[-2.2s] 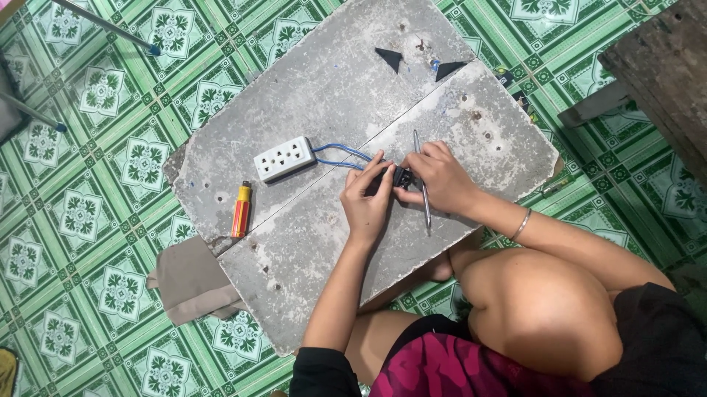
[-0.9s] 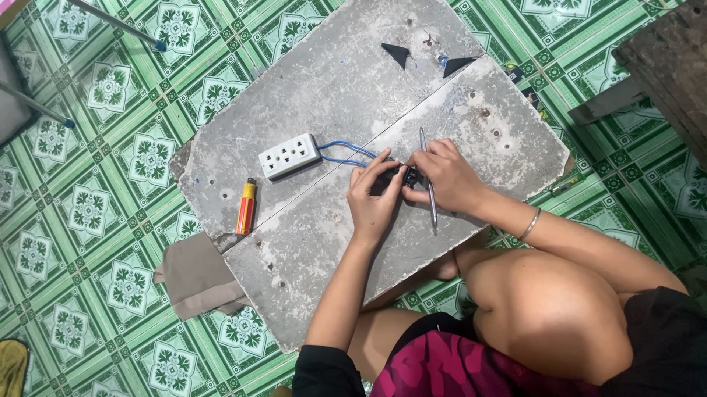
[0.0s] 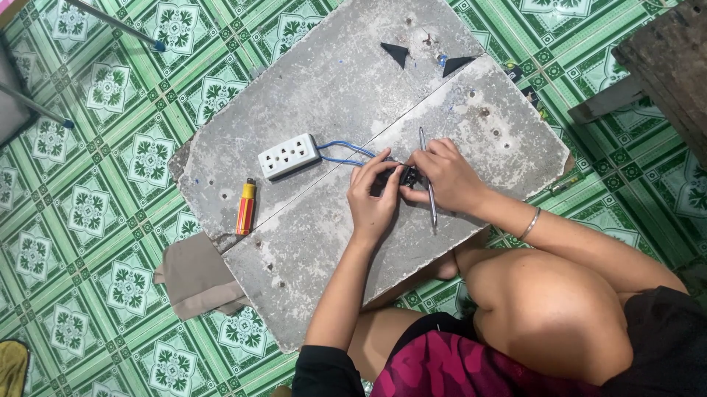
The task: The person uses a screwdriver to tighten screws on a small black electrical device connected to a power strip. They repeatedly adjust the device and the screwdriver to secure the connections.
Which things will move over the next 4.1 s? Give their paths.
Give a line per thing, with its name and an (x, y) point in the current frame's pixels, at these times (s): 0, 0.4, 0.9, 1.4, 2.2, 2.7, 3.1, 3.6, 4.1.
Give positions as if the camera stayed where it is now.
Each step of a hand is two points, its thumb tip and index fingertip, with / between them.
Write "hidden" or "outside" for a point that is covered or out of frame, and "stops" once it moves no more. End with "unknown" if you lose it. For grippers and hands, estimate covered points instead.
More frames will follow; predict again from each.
left hand: (402, 169)/(399, 165) (401, 168)/(398, 164) (401, 168)/(371, 147) (399, 164)/(378, 147) (399, 165)/(395, 156) (397, 167)/(394, 159) (397, 165)/(397, 160) (399, 166)/(395, 157) (396, 165)/(395, 150)

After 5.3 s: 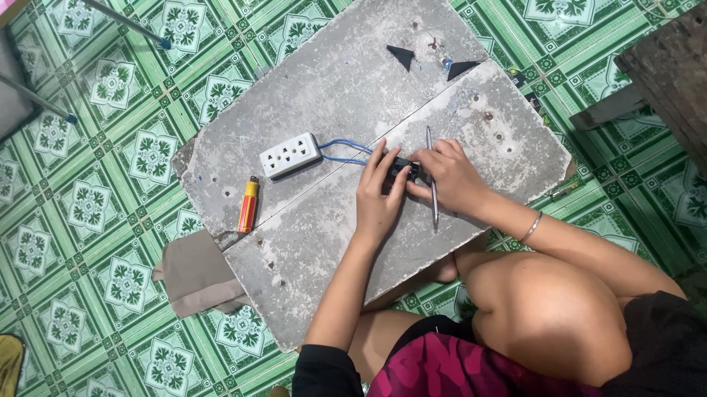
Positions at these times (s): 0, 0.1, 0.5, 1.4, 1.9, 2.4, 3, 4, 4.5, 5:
small black circuit breaker: (402, 168) (402, 168) (400, 170) (398, 171) (399, 171) (399, 170) (400, 172) (398, 171) (398, 166) (398, 149)
left hand: (408, 169)/(400, 149) (407, 168)/(402, 150) (397, 164)/(402, 151) (395, 164)/(399, 153) (395, 164)/(399, 156) (399, 167)/(402, 160) (399, 170)/(402, 162) (395, 167)/(396, 161) (401, 170)/(401, 159) (375, 173)/(377, 159)
right hand: (403, 183)/(410, 159) (402, 184)/(410, 159) (402, 185)/(410, 161) (400, 186)/(409, 163) (401, 186)/(409, 162) (402, 184)/(408, 160) (402, 185)/(407, 161) (402, 183)/(410, 162) (405, 179)/(405, 154) (415, 158)/(410, 130)

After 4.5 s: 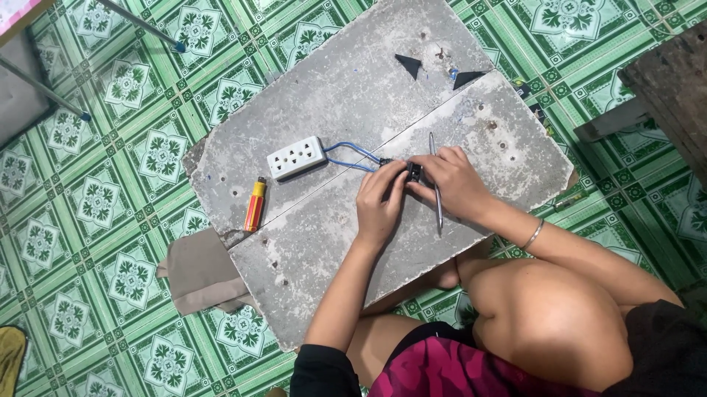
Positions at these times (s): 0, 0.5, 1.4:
small black circuit breaker: (403, 170) (404, 153) (402, 150)
left hand: (407, 174)/(406, 163) (381, 176)/(383, 162) (353, 168)/(332, 144)
right hand: (410, 184)/(410, 159) (420, 163)/(416, 135) (421, 168)/(408, 137)

